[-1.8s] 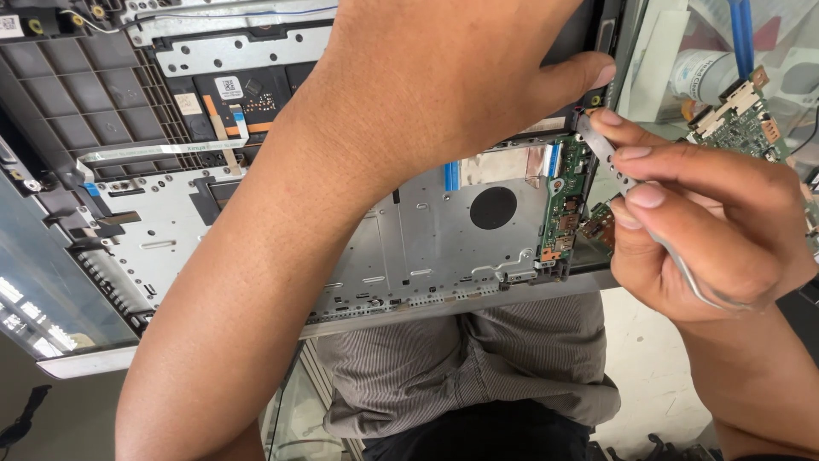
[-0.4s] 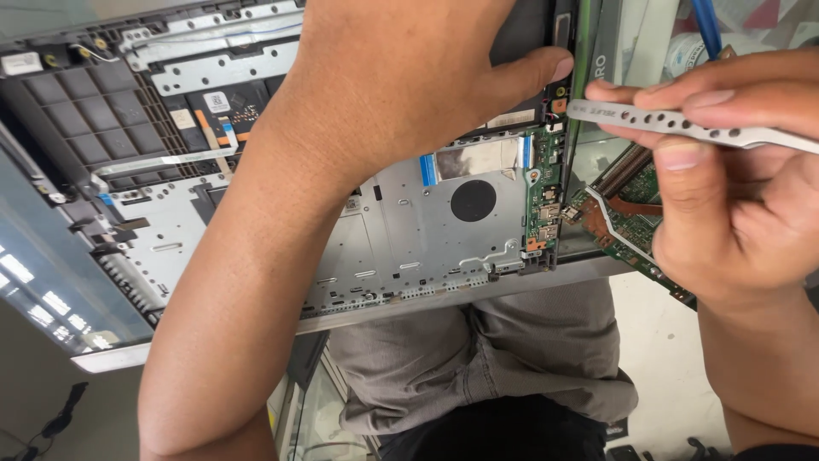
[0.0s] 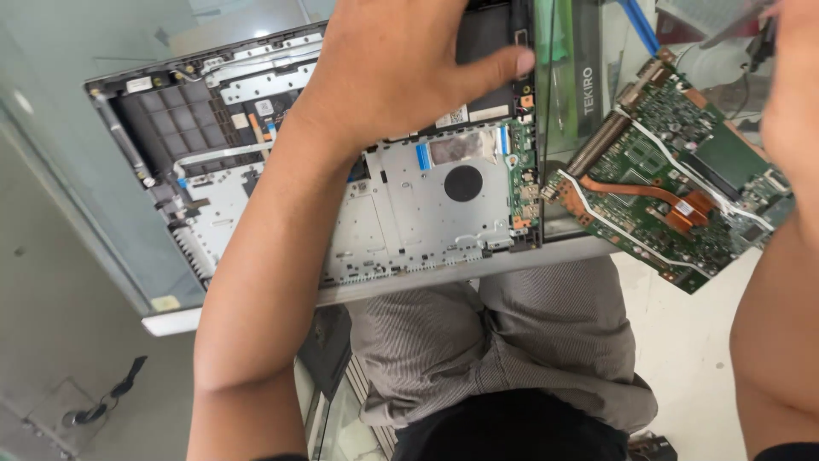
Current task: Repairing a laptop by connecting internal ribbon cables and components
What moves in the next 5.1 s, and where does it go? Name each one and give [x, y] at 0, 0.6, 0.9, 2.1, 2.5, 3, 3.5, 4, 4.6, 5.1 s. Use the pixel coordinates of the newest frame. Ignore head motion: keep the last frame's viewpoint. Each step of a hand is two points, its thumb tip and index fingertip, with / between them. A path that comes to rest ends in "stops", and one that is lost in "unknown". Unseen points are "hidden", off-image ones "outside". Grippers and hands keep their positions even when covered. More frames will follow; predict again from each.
curved metal tweezers: [732, 26] outside outside outside outside outside outside outside outside outside
right hand: [782, 22]/[761, 27] outside [522, 42]/[509, 1] [416, 14]/[409, 18] outside [451, 16]/[409, 12] [447, 29]/[410, 24] [459, 17]/[416, 13] unknown

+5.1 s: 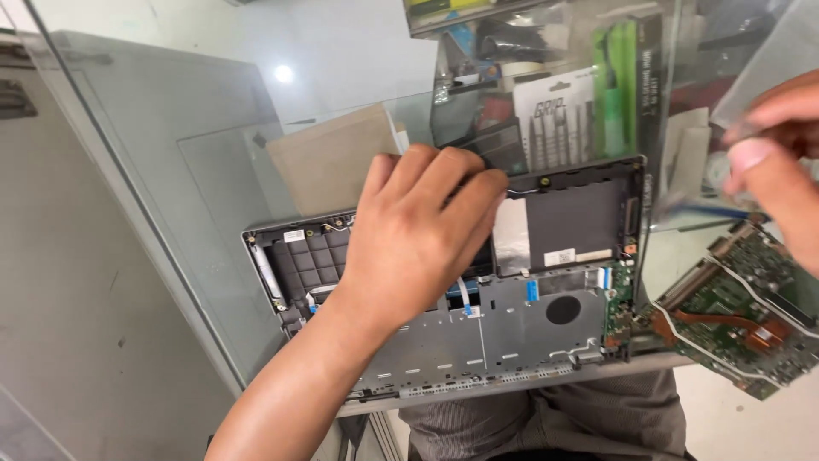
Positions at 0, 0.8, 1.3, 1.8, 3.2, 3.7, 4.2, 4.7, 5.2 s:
curved metal tweezers: [729, 141] [562, 169] [558, 167] [554, 169] [553, 167] [569, 170] stops
thin black and white wire: [522, 192] [513, 191] [516, 189] [507, 189] [505, 188] [514, 189] [516, 193] stops
left hand: [495, 175]/[492, 182] [481, 173]/[489, 183] [473, 174]/[493, 186] [463, 184]/[482, 182] [448, 179]/[475, 190] [453, 180]/[483, 189] [456, 178]/[486, 193] [475, 175]/[488, 191] [473, 177]/[496, 186]
right hand: [736, 145]/[741, 121] [558, 166]/[555, 164] [554, 160]/[554, 166] [554, 161]/[553, 163] [553, 162]/[552, 158] [570, 164]/[567, 166] [565, 168]/[564, 170] [569, 169]/[566, 168] [566, 162]/[567, 170]

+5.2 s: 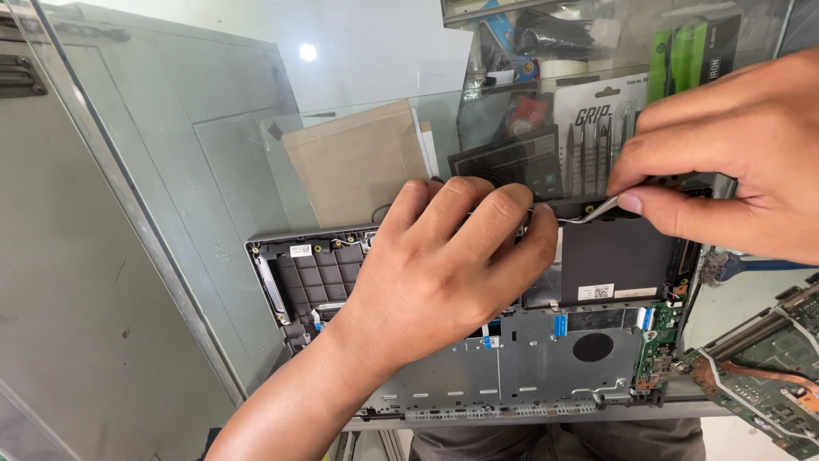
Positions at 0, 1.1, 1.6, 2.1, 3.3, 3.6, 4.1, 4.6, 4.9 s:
curved metal tweezers: [617, 200] [606, 198] [622, 183] [623, 185] [616, 193] [610, 195] [614, 193] [624, 180] [629, 169]
left hand: [512, 204]/[538, 217] [525, 210]/[536, 214] [517, 221]/[535, 215] [512, 227]/[532, 227] [521, 224]/[542, 220] [523, 222]/[540, 217] [507, 211]/[537, 208] [518, 210]/[581, 180] [510, 187]/[603, 172]
right hand: [618, 187]/[617, 196] [604, 184]/[623, 189] [603, 176]/[618, 185] [604, 181]/[602, 191] [598, 189]/[605, 203] [602, 187]/[617, 202] [596, 193]/[610, 199] [599, 180]/[613, 182] [612, 175]/[609, 186]

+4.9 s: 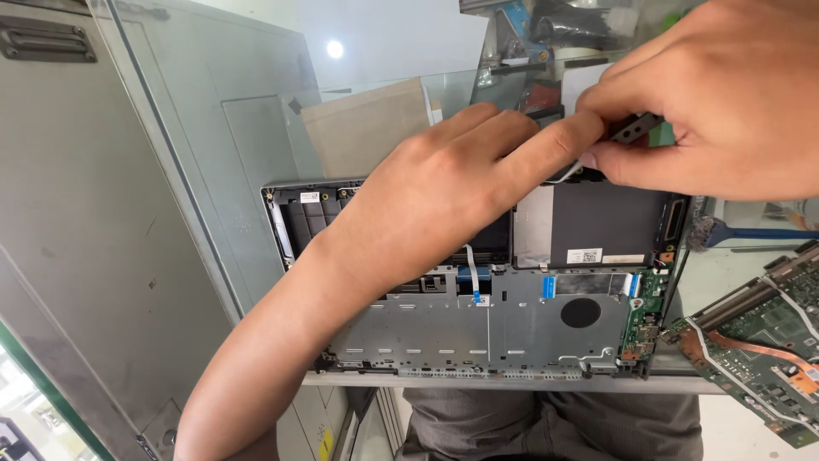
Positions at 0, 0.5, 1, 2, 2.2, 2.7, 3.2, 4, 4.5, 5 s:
curved metal tweezers: [622, 133] [637, 129] [639, 131] [634, 141] [618, 155] [599, 171] [610, 175] [605, 173] [598, 171] [614, 157]
left hand: [503, 141]/[586, 120] [511, 130]/[604, 117] [528, 155]/[608, 96] [539, 148]/[624, 94] [532, 137]/[624, 87] [519, 155]/[616, 90] [505, 139]/[626, 100] [512, 136]/[623, 97] [517, 146]/[625, 100] [501, 145]/[612, 95]
right hand: [605, 138]/[603, 151] [616, 141]/[636, 149] [608, 146]/[614, 137] [601, 149]/[599, 138] [604, 151]/[612, 152] [605, 164]/[613, 160] [618, 170]/[617, 157] [622, 167]/[602, 153] [613, 166]/[594, 148] [641, 158]/[620, 133]

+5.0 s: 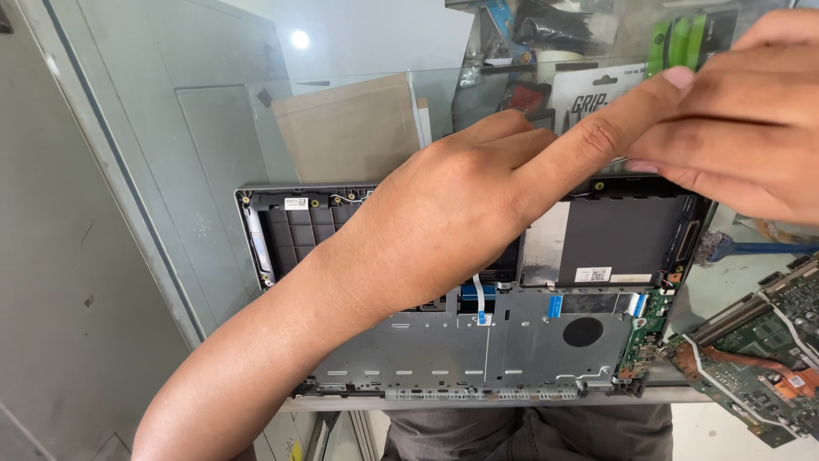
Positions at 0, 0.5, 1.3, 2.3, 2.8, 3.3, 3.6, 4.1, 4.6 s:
curved metal tweezers: [617, 169] [596, 180] [598, 187] [604, 190] [597, 193] [617, 182] [604, 181] [597, 183] [596, 150]
left hand: [510, 155]/[649, 107] [515, 149]/[652, 102] [520, 151]/[657, 105] [511, 148]/[656, 112] [511, 159]/[656, 110] [507, 147]/[661, 90] [523, 127]/[680, 114] [537, 157]/[678, 186] [493, 153]/[665, 170]
right hand: [645, 171]/[625, 144] [627, 171]/[622, 166] [631, 171]/[628, 166] [644, 171]/[624, 166] [632, 174]/[623, 169] [645, 182]/[640, 164] [623, 173]/[628, 166] [629, 185]/[640, 175] [563, 151]/[599, 135]

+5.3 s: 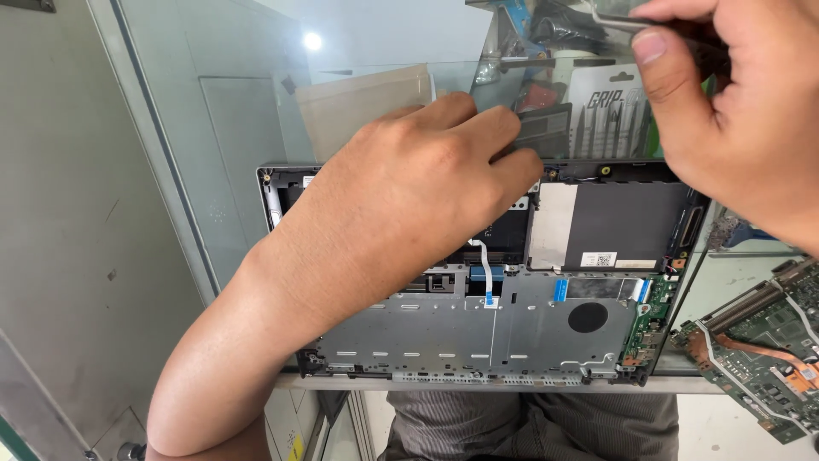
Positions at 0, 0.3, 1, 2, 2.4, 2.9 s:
curved metal tweezers: [665, 31] [652, 44] [585, 140] [635, 135] [633, 131] [638, 129]
left hand: [435, 156]/[475, 193] [432, 161]/[472, 196] [440, 163]/[470, 197] [462, 163]/[472, 190] [445, 151]/[460, 200] [447, 143]/[464, 196]
right hand: [650, 33]/[647, 16] [645, 53]/[646, 28] [559, 143]/[576, 128] [613, 137]/[617, 122] [595, 141]/[599, 130] [600, 140]/[600, 128]

